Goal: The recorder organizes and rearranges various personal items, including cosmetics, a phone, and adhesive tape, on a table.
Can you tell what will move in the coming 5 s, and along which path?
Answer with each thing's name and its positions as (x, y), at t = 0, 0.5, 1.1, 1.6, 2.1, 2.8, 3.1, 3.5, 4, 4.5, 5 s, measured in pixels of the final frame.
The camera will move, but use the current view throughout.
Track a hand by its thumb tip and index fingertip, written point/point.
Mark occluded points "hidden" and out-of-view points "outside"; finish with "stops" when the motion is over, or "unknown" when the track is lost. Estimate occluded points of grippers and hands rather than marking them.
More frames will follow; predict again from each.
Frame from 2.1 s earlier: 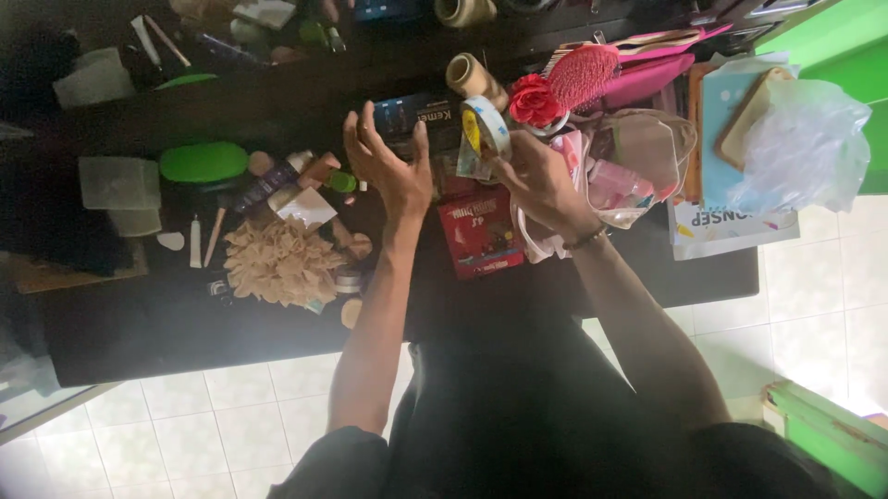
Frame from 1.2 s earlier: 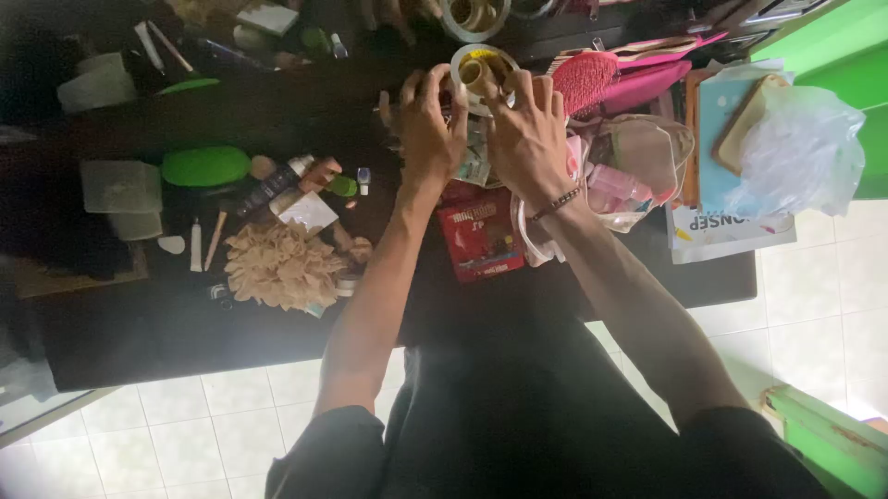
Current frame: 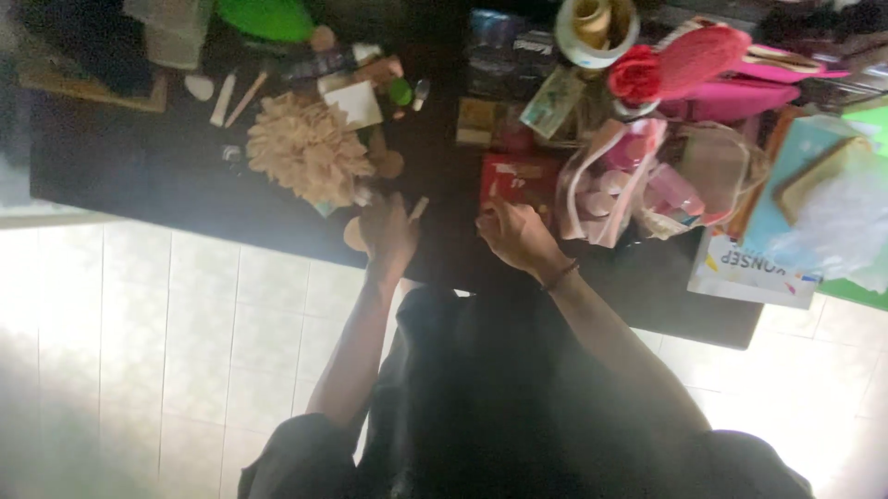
slim cream cosmetic stick: (418, 211) (418, 234) (470, 197) (641, 207) hidden hidden hidden hidden hidden hidden hidden
beige ruffled scrunchie: (308, 150) (308, 150) (308, 150) (308, 150) (308, 150) (308, 150) (308, 150) (308, 150) (316, 155) (239, 103) (343, 141)
left hand: (417, 218)/(397, 206) (399, 188)/(390, 173) (465, 178)/(470, 176) (581, 176)/(584, 173) (584, 208)/(579, 175) (580, 212)/(580, 187) (532, 213)/(524, 192) (376, 166)/(366, 152) (318, 167)/(307, 136) (254, 102)/(255, 93) (367, 131)/(370, 110)
right hand: (478, 221)/(484, 208) (412, 229)/(437, 229) (458, 197)/(462, 186) (660, 216)/(679, 211) (625, 178)/(633, 166) (605, 172)/(612, 162) (630, 167)/(640, 156) (457, 178)/(465, 158) (378, 226)/(371, 187) (381, 192)/(387, 168) (359, 199)/(395, 142)

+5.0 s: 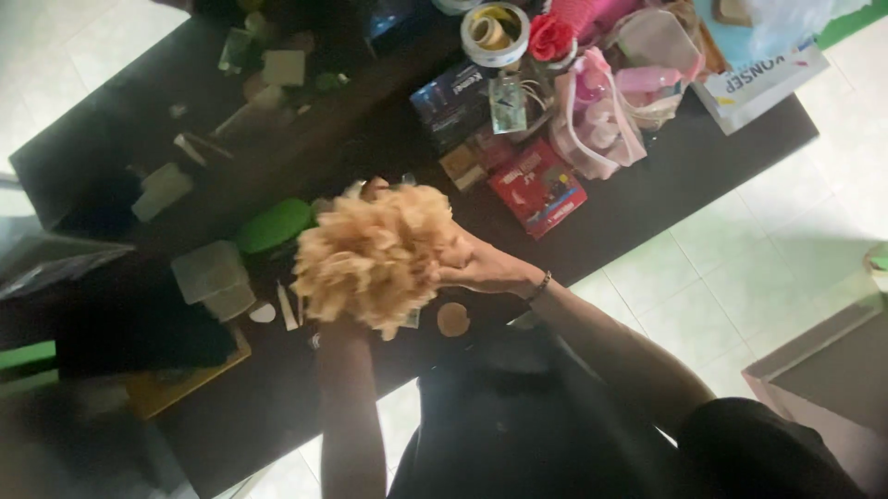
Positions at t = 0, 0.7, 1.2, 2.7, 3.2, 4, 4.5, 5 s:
beige ruffled scrunchie: (375, 256) (547, 245) (651, 231) (683, 22) (643, 44) stops
translucent plastic bag: (791, 19) (791, 19) (791, 19) (791, 19) (748, 20) (759, 65) (760, 65) (791, 40)
phone case with patterned back: (731, 11) (731, 11) (731, 11) (731, 11) (731, 11) (731, 11) (731, 11) (709, 41)
left hand: (387, 234)/(375, 221) (536, 257)/(522, 236) (671, 231)/(645, 194) (751, 5)/outside (772, 42)/(747, 27) (775, 73)/(730, 48) (781, 60)/(769, 38) (762, 50)/(764, 49)
right hand: (427, 278)/(414, 221) (572, 230)/(541, 195) (670, 213)/(644, 177) outside (768, 26)/outside (777, 26)/(754, 37) (771, 36)/(759, 39) (817, 10)/outside

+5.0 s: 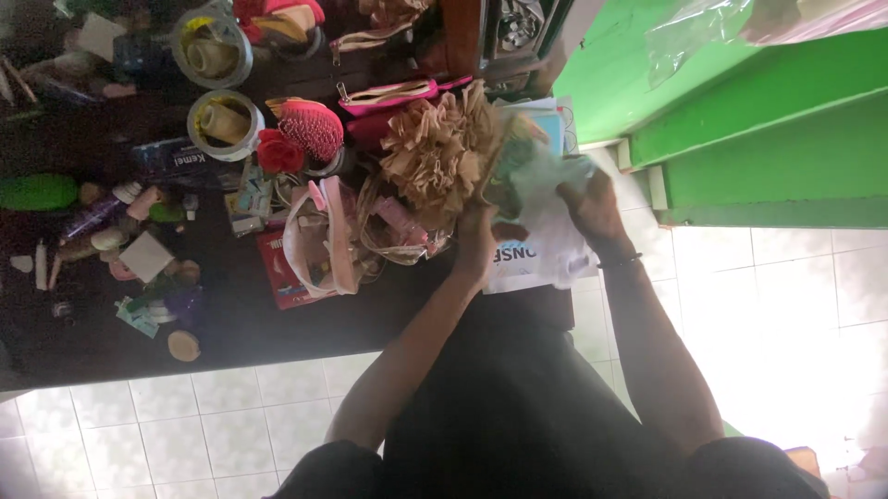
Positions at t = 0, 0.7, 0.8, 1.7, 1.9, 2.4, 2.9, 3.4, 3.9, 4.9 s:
translucent plastic bag: (552, 201) (538, 192) (535, 187) (395, 225) (366, 235) (329, 236) (434, 234) (489, 187) (503, 182) (492, 216)
phone case with patterned back: (511, 164) (529, 146) stops
left hand: (496, 204)/(509, 202) (514, 219)/(488, 183) (518, 226)/(499, 189) (404, 253)/(392, 223) (362, 262)/(366, 234) (327, 267)/(318, 236) (420, 291)/(406, 227) (490, 257)/(469, 206) (431, 194)/(444, 156) (478, 226)/(479, 192)
right hand: (563, 187)/(568, 168) (540, 165)/(541, 148) (540, 162)/(539, 146) (399, 260)/(392, 215) (371, 284)/(362, 241) (329, 295)/(326, 264) (424, 259)/(429, 227) (483, 250)/(506, 186) (534, 235)/(535, 224) (529, 218)/(548, 175)

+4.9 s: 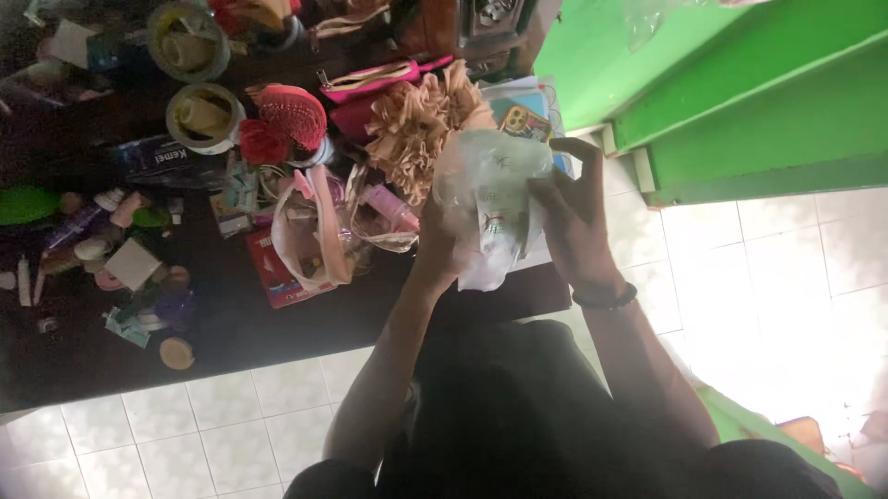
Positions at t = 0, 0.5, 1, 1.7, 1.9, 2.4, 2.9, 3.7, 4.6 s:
translucent plastic bag: (491, 197) (502, 197) (531, 113) (504, 100) (490, 120) stops
left hand: (478, 208)/(476, 175) (481, 198)/(467, 175) (523, 139)/(497, 106) (475, 152)/(473, 140) (448, 164)/(450, 159) (404, 217)/(408, 210) (302, 273)/(309, 258) (212, 352)/(177, 344) (131, 336)/(122, 329)
right hand: (530, 191)/(547, 146) (517, 197)/(536, 155) (543, 121)/(539, 89) (509, 105)/(534, 49) (519, 100)/(553, 50) (473, 166)/(480, 113) (366, 214)/(354, 157) (219, 330)/(226, 327) (170, 305)/(170, 284)

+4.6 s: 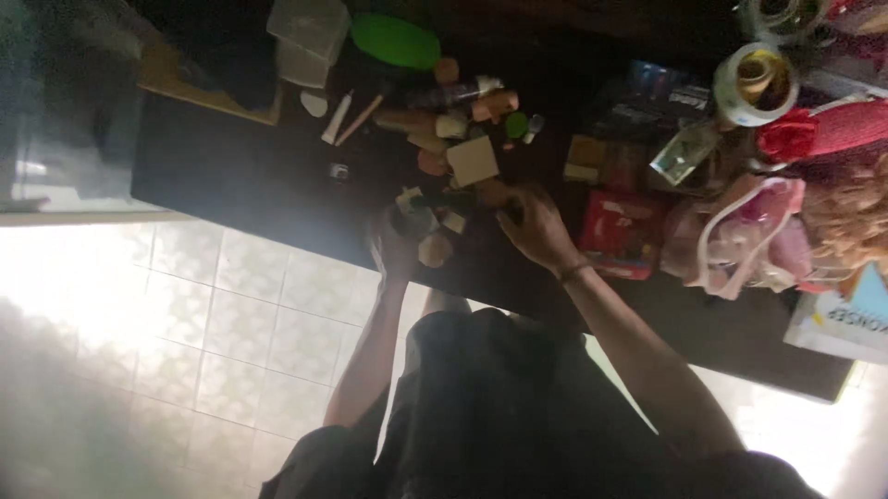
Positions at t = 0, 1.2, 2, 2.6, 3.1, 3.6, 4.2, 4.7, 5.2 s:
square cream and pink compact: (472, 161) (558, 167) (594, 170) stops
folded banknote: (413, 208) (413, 208) (413, 208) (422, 223) (400, 179) (561, 188) (686, 177) (690, 176) (705, 169)
left hand: (412, 218)/(402, 206) (540, 169)/(537, 174) (534, 154)/(529, 157) (418, 230)/(402, 202) (398, 180)/(385, 172) (561, 179)/(560, 159) (668, 180)/(663, 174) (678, 184)/(676, 180) (673, 188)/(675, 178)
right hand: (500, 215)/(506, 193) (560, 213)/(562, 208) (536, 239)/(538, 236) (477, 236)/(481, 196) (476, 237)/(491, 189) (562, 212)/(558, 209) (690, 220)/(704, 211) (685, 215)/(703, 195) (691, 208)/(707, 181)

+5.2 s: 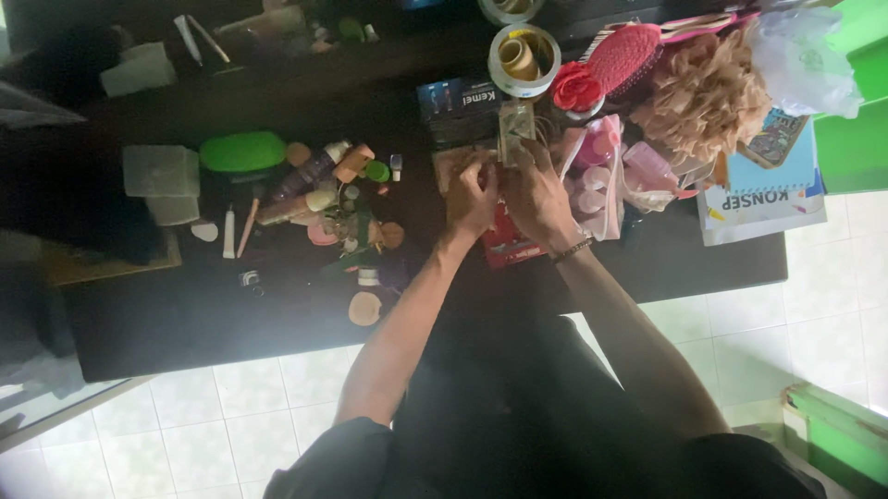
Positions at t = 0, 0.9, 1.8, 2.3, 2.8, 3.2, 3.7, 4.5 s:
small white cosmetic jar: (369, 277) (369, 277) (325, 268) (343, 263) (422, 249) (586, 200) hidden hidden
small purple container: (393, 273) (393, 273) (392, 247) (377, 269) stops
left hand: (492, 164)/(494, 154) (343, 263)/(334, 242) (304, 265)/(325, 269) (326, 251)/(335, 262) (424, 238)/(419, 238) (531, 206)/(521, 202) (560, 185)/(550, 179) (532, 190)/(525, 184)
right hand: (509, 176)/(510, 148) (412, 257)/(418, 226) (378, 265)/(387, 241) (375, 290)/(378, 243) (407, 275)/(416, 243) (569, 222)/(598, 187) (575, 198)/(583, 184) (587, 195)/(591, 181)

